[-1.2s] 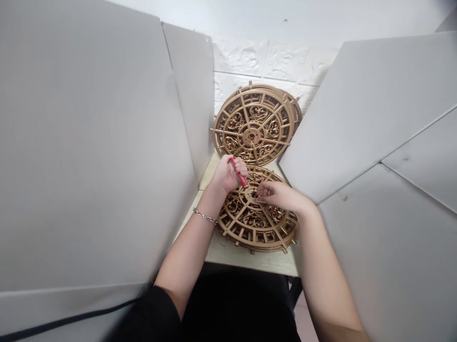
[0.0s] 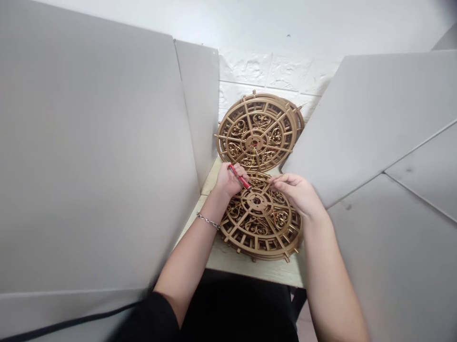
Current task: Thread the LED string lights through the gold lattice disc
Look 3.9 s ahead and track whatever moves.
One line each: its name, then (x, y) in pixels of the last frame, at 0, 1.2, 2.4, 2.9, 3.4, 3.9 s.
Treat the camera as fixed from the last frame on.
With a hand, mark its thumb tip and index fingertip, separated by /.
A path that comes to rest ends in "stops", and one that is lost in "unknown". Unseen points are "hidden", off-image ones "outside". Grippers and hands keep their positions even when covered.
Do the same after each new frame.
thin LED string light wire: (269, 185) (252, 188) stops
right hand: (273, 185)/(275, 185) (250, 191)/(249, 190) (253, 190)/(250, 189) (252, 190)/(252, 188) (253, 190)/(261, 189) (251, 192)/(258, 194)

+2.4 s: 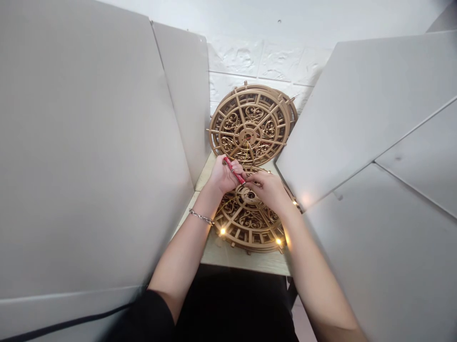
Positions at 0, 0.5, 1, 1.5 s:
right hand: (247, 185)/(244, 184) (245, 185)/(245, 183) (246, 185)/(254, 183) (244, 186)/(251, 188)

